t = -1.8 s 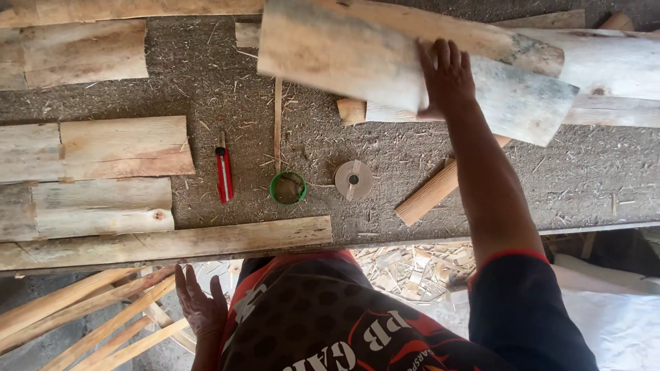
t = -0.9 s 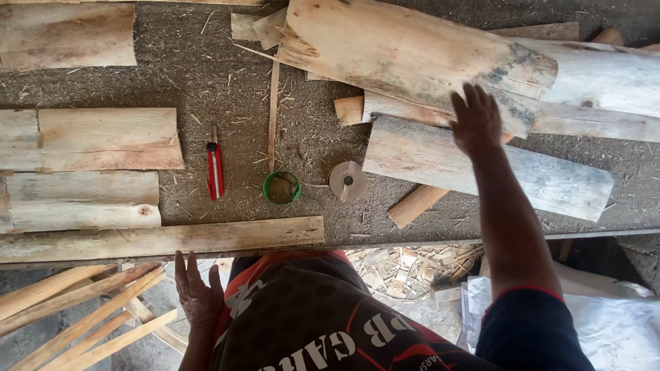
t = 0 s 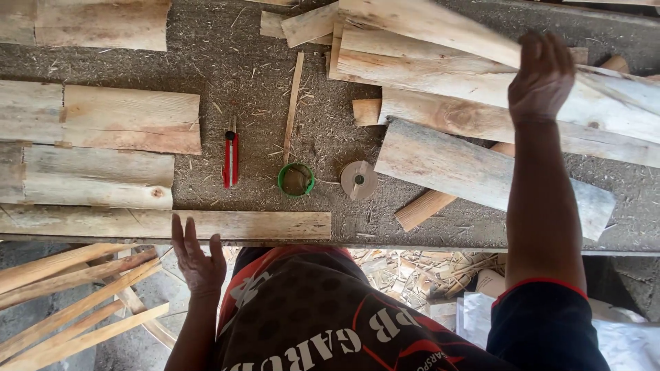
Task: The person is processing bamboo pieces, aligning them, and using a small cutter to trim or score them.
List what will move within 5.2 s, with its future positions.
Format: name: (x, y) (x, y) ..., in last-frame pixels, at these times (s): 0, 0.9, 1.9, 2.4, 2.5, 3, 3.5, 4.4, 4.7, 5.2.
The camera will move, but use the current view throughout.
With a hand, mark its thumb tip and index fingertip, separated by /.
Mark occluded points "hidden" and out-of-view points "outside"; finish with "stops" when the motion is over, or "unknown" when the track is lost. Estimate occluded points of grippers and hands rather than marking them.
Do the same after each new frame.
wide tan veneer sheet with dark stains: (454, 31) (173, 126) (71, 113) (26, 130) (11, 133) outside outside (39, 152) (71, 156) (130, 169)
green plastic cup: (296, 180) (296, 180) (402, 197) (406, 190) stops
brown tape roll: (359, 180) (359, 180) (359, 180) (359, 180) (359, 180) (359, 180) (359, 180) (359, 180) (369, 162) hidden
thin wooden stick: (294, 107) (294, 107) (294, 107) (294, 107) (294, 107) (293, 92) (229, 100) (350, 121) (350, 119) (414, 111)
red utility knife: (231, 156) (231, 156) (231, 156) (231, 156) (231, 156) (231, 156) (235, 149) (348, 165) (351, 161) (405, 138)
left hand: (216, 233)/(189, 218) (138, 160)/(133, 150) outside outside outside outside outside outside outside (85, 208)/(99, 188)
right hand: (534, 45)/(523, 43) (256, 180)/(248, 158) (384, 204)/(419, 190) (384, 192)/(432, 180) (355, 181)/(378, 168) (293, 141)/(303, 134) (230, 155)/(251, 148) (336, 178)/(358, 169) (344, 166)/(362, 166) (401, 139)/(405, 137)

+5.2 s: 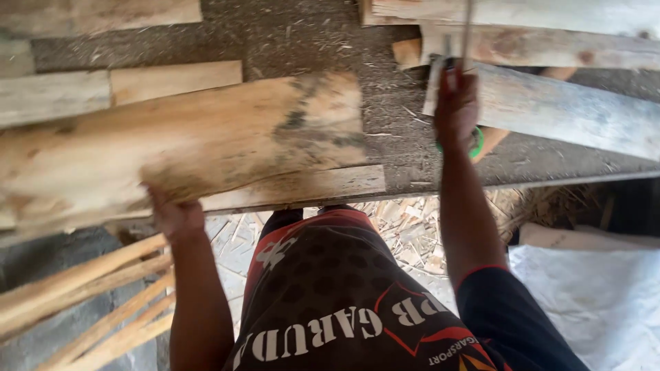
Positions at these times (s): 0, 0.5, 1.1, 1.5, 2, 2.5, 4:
wide tan veneer sheet with dark stains: (175, 147) (230, 147) (214, 146) (189, 136) (235, 127) (266, 114) (276, 113)
green plastic cup: (472, 142) (472, 142) (472, 142) (446, 125) (472, 136) (513, 141) (521, 138)
thin wooden stick: (467, 31) (491, 1) (478, 32) stops
red utility knife: (450, 74) (479, 52) (507, 45) (463, 110) (494, 129) (534, 131) (404, 132)
left hand: (142, 187)/(150, 168) (188, 170)/(199, 164) (173, 169)/(185, 156) (152, 170)/(164, 154) (193, 153)/(205, 138) (227, 137)/(235, 133) (156, 146)/(143, 129)
right hand: (446, 77)/(449, 75) (469, 60)/(488, 60) (501, 71)/(507, 56) (433, 135)/(466, 106) (464, 148)/(497, 129) (507, 149)/(541, 137) (396, 140)/(403, 133)

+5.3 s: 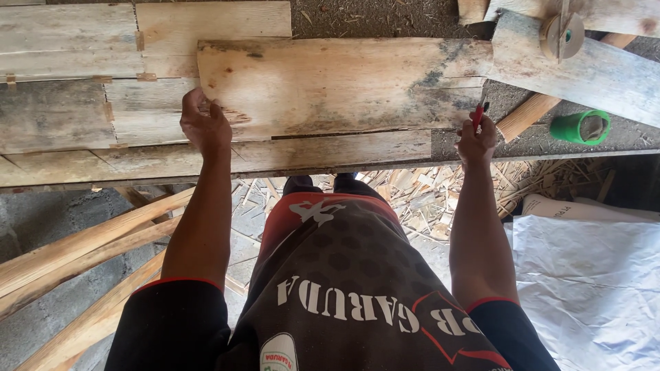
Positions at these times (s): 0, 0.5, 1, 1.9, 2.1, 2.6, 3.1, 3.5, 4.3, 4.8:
red utility knife: (478, 115) (473, 116) (474, 119) (528, 118) (538, 108) (551, 108) (559, 101) (561, 101) (540, 107) (559, 106)
left hand: (214, 104)/(202, 89) (212, 109)/(201, 88) (223, 101)/(203, 86) (348, 125)/(346, 80) (345, 125)/(347, 81) (345, 130)/(346, 85) (337, 124)/(345, 83) (342, 127)/(343, 83) (325, 125)/(338, 86) (337, 130)/(337, 87)
right hand: (466, 121)/(470, 114) (461, 122)/(464, 117) (463, 125)/(468, 117) (516, 111)/(523, 106) (529, 101)/(537, 93) (536, 99)/(544, 96) (538, 93)/(548, 89) (547, 92)/(557, 87) (531, 104)/(545, 94) (542, 101)/(553, 93)

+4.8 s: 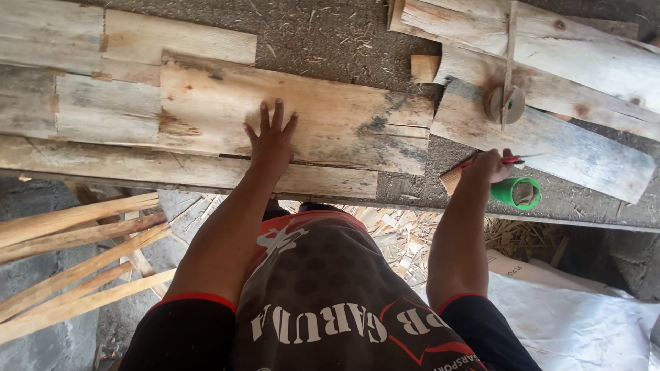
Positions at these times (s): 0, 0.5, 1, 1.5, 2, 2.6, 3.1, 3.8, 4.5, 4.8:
red utility knife: (507, 160) (466, 109) (397, 37) (381, 34) outside (353, 5) (349, 9) (414, 3) (550, 9) (536, 17)
long narrow brown veneer strip: (603, 26) (603, 26) (603, 26) (603, 26) (603, 26) (603, 26) (603, 26) (603, 26) outside outside
right hand: (492, 153)/(503, 147) (458, 108)/(458, 108) (404, 41)/(400, 20) (389, 35)/(390, 20) outside outside (330, 19)/(347, 20) (417, 8)/outside (536, 3)/(540, 3) (541, 13)/(536, 8)

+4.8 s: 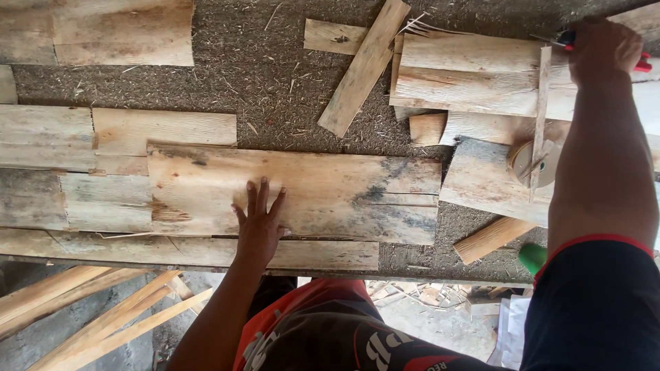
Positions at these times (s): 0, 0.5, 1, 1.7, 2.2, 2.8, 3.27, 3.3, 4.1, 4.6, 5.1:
grey-white veneer sheet: (521, 190) (521, 190) (521, 190) (521, 190) (603, 196) (638, 194) (648, 211) (644, 210) (549, 219) (404, 221) (312, 207)
red utility knife: (573, 44) (576, 41) (540, 111) (486, 216) (483, 208) (528, 192) (588, 199) (589, 200) (531, 269) (414, 289) (349, 278)
long narrow brown veneer strip: (639, 19) hidden hidden (214, 17) (214, 17) (214, 17) (214, 17) (214, 17) hidden hidden hidden
left hand: (285, 230)/(285, 189) (286, 228)/(287, 188) (287, 227)/(288, 187) (288, 220)/(289, 180) (289, 215)/(289, 176) (288, 212)/(289, 174) (288, 209)/(287, 172) (288, 209)/(287, 171) (291, 197)/(286, 161) (283, 183)/(279, 164) (273, 176)/(271, 170)
right hand: (580, 41)/(574, 32) (594, 52)/(590, 34) unknown

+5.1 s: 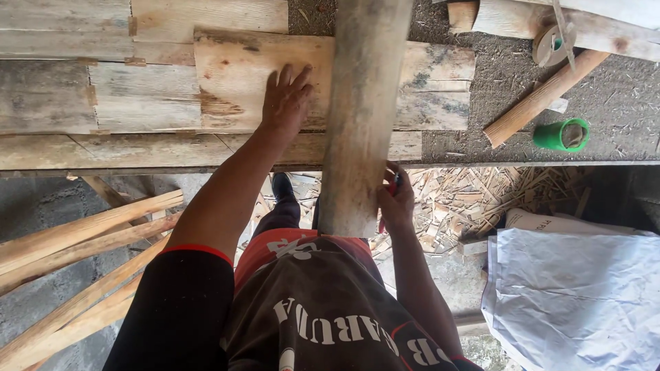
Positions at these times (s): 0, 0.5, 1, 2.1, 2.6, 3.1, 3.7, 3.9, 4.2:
grey-white veneer sheet: (363, 108) (326, 104) (315, 102) (188, 111) (175, 167) (291, 117) (314, 112) (315, 114) (318, 115)
red utility knife: (391, 193) (368, 168) (355, 166) (347, 177) (394, 199) (372, 181) (360, 176) stops
left hand: (308, 97)/(306, 91) (284, 98)/(289, 55) (283, 93)/(287, 56) (138, 90)/(134, 108) (240, 145)/(186, 113) unknown
right hand: (381, 190)/(385, 162) (359, 169)/(359, 143) (346, 165)/(349, 142) (345, 165)/(346, 150) (393, 190)/(395, 169) (360, 183)/(363, 174) (347, 169)/(350, 161) stops

